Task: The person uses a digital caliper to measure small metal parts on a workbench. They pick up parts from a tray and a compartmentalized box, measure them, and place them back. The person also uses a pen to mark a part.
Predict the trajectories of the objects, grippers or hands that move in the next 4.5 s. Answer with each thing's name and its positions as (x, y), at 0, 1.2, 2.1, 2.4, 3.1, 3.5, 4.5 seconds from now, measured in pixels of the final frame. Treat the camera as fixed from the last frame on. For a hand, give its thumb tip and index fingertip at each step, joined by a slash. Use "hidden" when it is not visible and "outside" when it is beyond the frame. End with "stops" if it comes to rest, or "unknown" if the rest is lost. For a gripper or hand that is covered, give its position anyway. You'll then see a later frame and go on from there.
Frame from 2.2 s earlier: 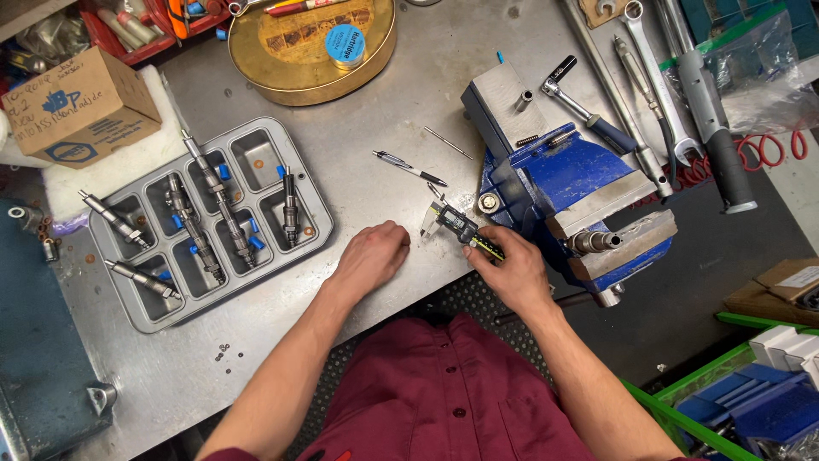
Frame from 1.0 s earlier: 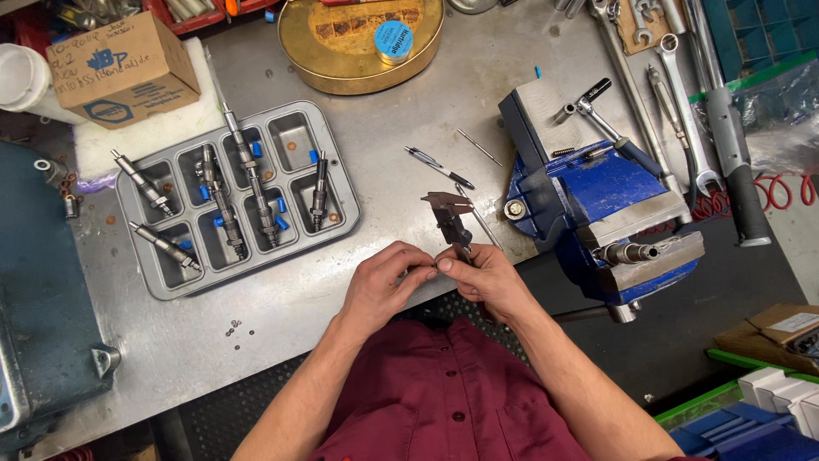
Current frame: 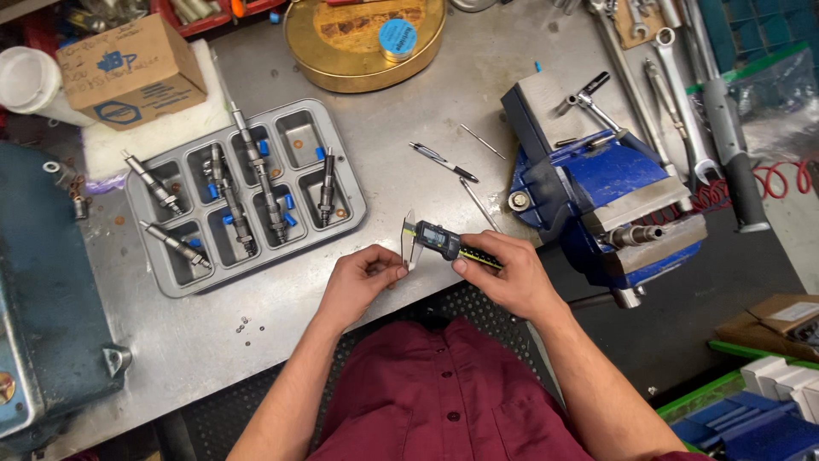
digital caliper: (450, 246) (455, 231) stops
thin metal pick-up rod: (480, 206) (480, 206) (612, 227) (794, 206) (792, 197) (718, 215) outside
left hand: (404, 268)/(400, 263) (359, 272)/(359, 269) (381, 286)/(379, 284) (456, 265)/(455, 268) (556, 229)/(553, 230) (576, 218)/(571, 220) (622, 218)/(619, 219)
right hand: (456, 262)/(459, 244) (458, 242)/(464, 230) (574, 233)/(593, 220) (778, 213)/(795, 203) (740, 223)/(758, 193) (693, 233)/(693, 228) outside

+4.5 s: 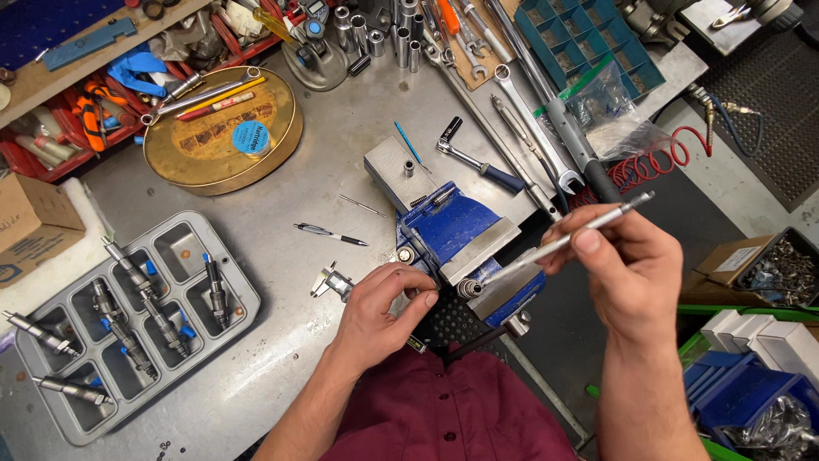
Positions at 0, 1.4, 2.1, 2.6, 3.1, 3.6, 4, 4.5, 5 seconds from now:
tiny metal shim washer: hidden hidden hidden (265, 380) (240, 405) (253, 395) (272, 372) (273, 364) (270, 373)
left hand: (430, 290)/(430, 290) (297, 369)/(290, 357) (292, 357)/(292, 357) (258, 391)/(255, 385) (225, 419)/(224, 416) (246, 408)/(243, 402) (260, 383)/(260, 381) (258, 380)/(262, 371) (259, 388)/(259, 380)
right hand: (575, 238)/(564, 224) (532, 155)/(529, 142) (316, 354)/(308, 348) (270, 382)/(270, 376) (254, 403)/(254, 397) (259, 394)/(264, 397) (280, 375)/(279, 371) (283, 359)/(284, 360) (277, 369)/(280, 373)

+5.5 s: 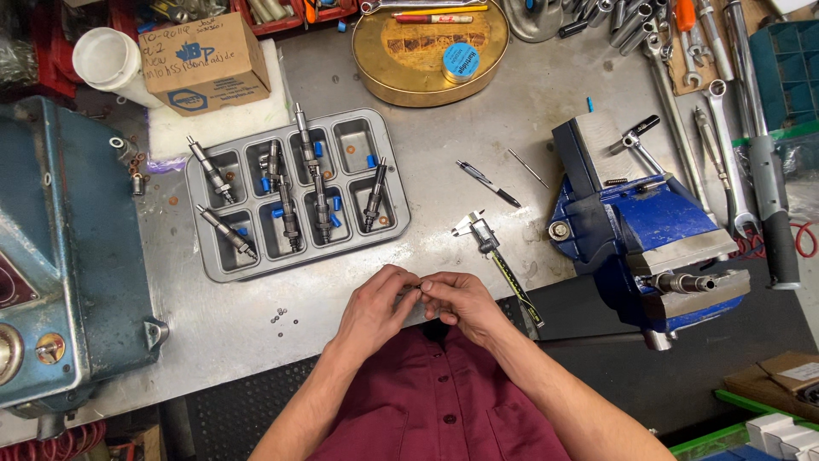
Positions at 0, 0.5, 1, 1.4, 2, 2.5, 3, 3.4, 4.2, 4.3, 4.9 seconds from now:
tiny metal shim washer: (421, 282) (424, 283) (414, 278) (413, 276) (413, 275) (425, 282) (425, 296) (413, 299) (380, 294) stops
tiny metal shim washer: hidden hidden (430, 283) (432, 281) (435, 279) (429, 282) (429, 297) (417, 297) (422, 282) (419, 282) hidden
left hand: (418, 291)/(419, 286) (420, 290)/(422, 283) (413, 284)/(412, 276) (399, 284)/(399, 282) (415, 283)/(412, 275) (424, 288)/(427, 279) (422, 304)/(424, 297) (411, 308)/(412, 301) (377, 300)/(376, 295) (377, 297)/(375, 294) (376, 310)/(375, 303)
right hand: (422, 284)/(416, 284) (427, 284)/(420, 285) (439, 286)/(430, 281) (433, 300)/(427, 288) (440, 287)/(433, 278) (434, 285)/(427, 281) (427, 296)/(423, 296) (413, 297)/(409, 299) (420, 282)/(421, 283) (418, 286)/(419, 283) (407, 287)/(407, 288)

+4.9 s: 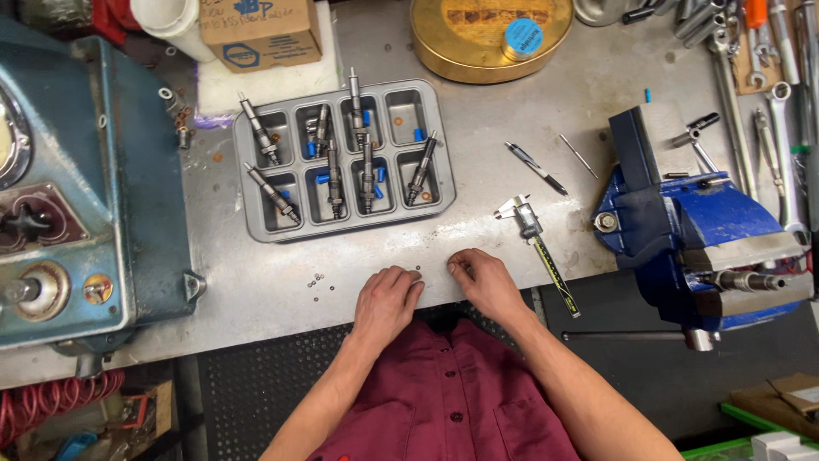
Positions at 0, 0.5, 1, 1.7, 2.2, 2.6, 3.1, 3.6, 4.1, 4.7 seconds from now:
digital caliper: (535, 238) (535, 238) (535, 238) (535, 238) (532, 230) (535, 241) (536, 240) (536, 230) (434, 275) (439, 273)
left hand: (419, 285)/(417, 278) (321, 286)/(321, 283) (318, 278)/(313, 281) (311, 297)/(318, 286) (305, 306)/(310, 293) (312, 287)/(310, 284) (312, 285)/(311, 282) (314, 272)/(313, 271) (373, 284)/(377, 293) (374, 286)/(381, 296)
right hand: (452, 265)/(450, 266) (445, 274)/(449, 270) (460, 260)/(462, 254) (495, 238)/(497, 234) (524, 239)/(527, 234) (524, 254)/(536, 244) (535, 250)/(547, 245) (536, 252)/(547, 244) (442, 293)/(437, 269) (445, 291)/(457, 270)

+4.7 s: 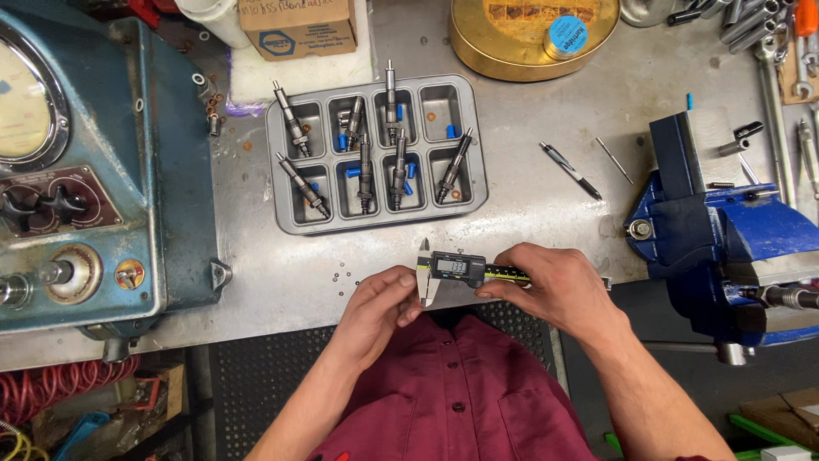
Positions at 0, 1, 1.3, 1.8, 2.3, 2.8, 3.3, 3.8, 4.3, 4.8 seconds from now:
digital caliper: (476, 270) (532, 233) (573, 248) outside outside outside outside outside outside outside
left hand: (412, 280)/(418, 290) (330, 289)/(332, 280) (377, 273)/(378, 261) (629, 309)/(629, 304) outside outside outside outside outside outside
right hand: (485, 288)/(498, 267) (524, 257)/(546, 250) (560, 272)/(580, 273) (759, 397)/(781, 387) outside outside outside outside outside outside

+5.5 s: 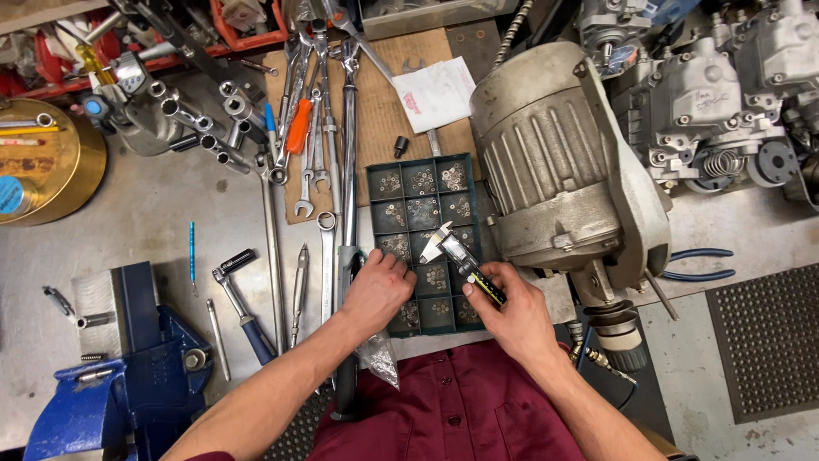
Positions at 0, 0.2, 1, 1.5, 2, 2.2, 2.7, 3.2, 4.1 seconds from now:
digital caliper: (468, 268) (473, 269) (473, 270) (457, 287) (456, 305) (456, 307) (469, 292) (466, 295) (475, 286)
left hand: (409, 285)/(402, 287) (401, 287)/(400, 290) (399, 287)/(399, 288) (400, 282)/(407, 289) (408, 302)/(414, 310) (407, 303)/(413, 311) (408, 298)/(408, 298) (398, 296)/(392, 298) (417, 219)/(411, 212)
right hand: (470, 289)/(483, 273) (473, 290)/(488, 275) (472, 291)/(484, 276) (462, 309)/(467, 284) (472, 324)/(474, 301) (473, 326)/(476, 304) (478, 315)/(483, 289) (477, 316)/(481, 291) (486, 310)/(492, 285)

